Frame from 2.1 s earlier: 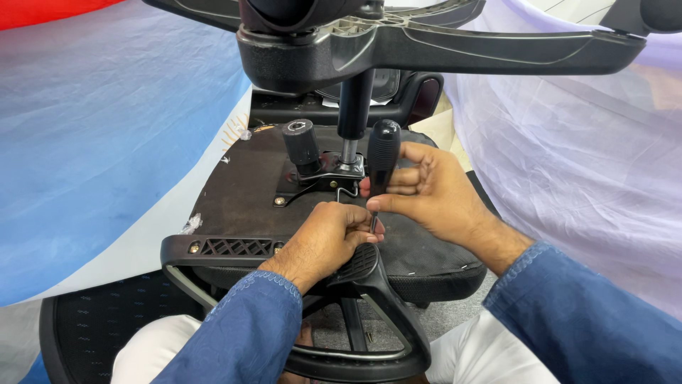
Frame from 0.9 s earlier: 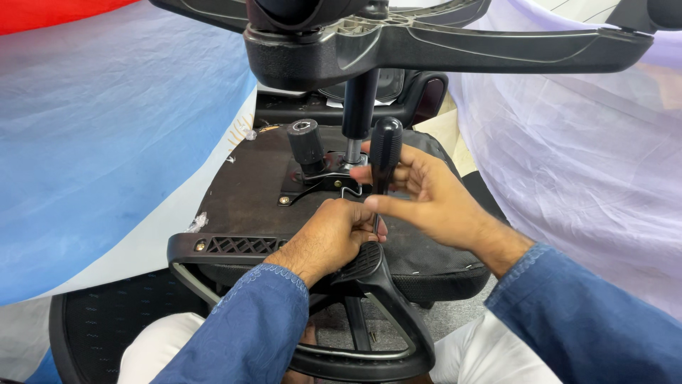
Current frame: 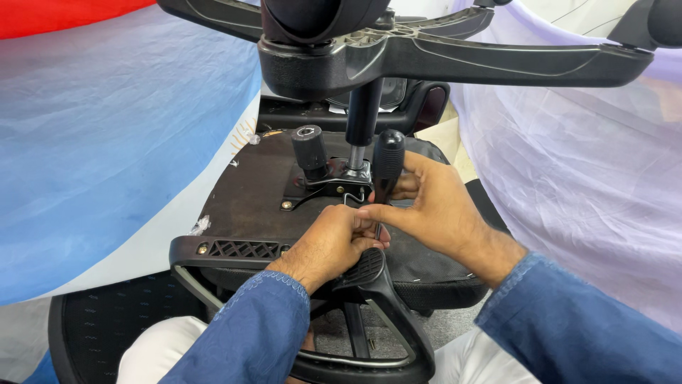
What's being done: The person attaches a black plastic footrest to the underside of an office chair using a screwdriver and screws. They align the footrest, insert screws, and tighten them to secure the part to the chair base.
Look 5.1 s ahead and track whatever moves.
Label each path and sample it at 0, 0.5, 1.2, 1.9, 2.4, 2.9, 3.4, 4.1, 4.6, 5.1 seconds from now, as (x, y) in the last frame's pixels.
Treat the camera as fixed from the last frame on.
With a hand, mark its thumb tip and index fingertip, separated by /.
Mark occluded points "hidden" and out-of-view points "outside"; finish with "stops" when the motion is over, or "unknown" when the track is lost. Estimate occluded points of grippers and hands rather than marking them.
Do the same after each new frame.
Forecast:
right hand: (370, 215)/(371, 183) (375, 205)/(364, 169) (383, 203)/(369, 170) (386, 206)/(365, 164) (381, 211)/(385, 168) (382, 213)/(378, 180) (377, 211)/(372, 184) (378, 225)/(374, 186) (388, 221)/(378, 186) (388, 218)/(375, 180)

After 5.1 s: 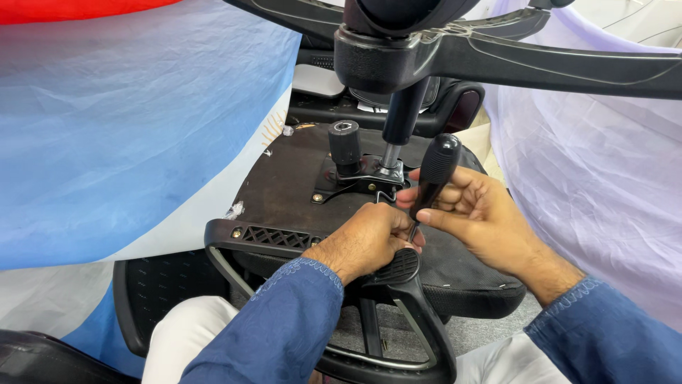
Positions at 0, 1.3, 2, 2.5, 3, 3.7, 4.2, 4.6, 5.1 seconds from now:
right hand: (423, 216)/(411, 177) (415, 212)/(415, 164) (418, 211)/(427, 166) (419, 214)/(420, 165) (422, 215)/(422, 179) (427, 211)/(418, 163) (422, 212)/(413, 160) (416, 214)/(406, 174) (422, 218)/(409, 171)

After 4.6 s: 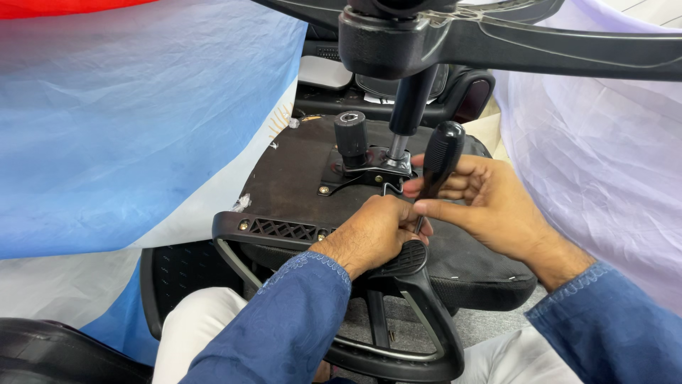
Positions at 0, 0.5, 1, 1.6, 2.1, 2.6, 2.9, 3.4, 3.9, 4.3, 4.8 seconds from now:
black-handled screwdriver: (436, 172) (437, 169) (432, 165) (436, 164) (430, 164) (422, 160) (422, 169) (422, 157) (408, 160) stops
left hand: (424, 236)/(426, 233) (423, 232)/(425, 234) (424, 234)/(423, 233) (421, 234)/(416, 236) (420, 235)/(414, 236) (417, 232)/(418, 221) (406, 232)/(416, 230) (406, 223)/(402, 216) (400, 225)/(403, 221) stops
right hand: (424, 206)/(414, 165) (431, 210)/(418, 163) (425, 201)/(413, 154) (430, 196)/(415, 149) (426, 195)/(406, 150) (415, 197)/(415, 159) (410, 210)/(407, 170) (406, 199)/(403, 167) (404, 197)/(398, 167) (405, 195)/(391, 152) (406, 192)/(392, 149)

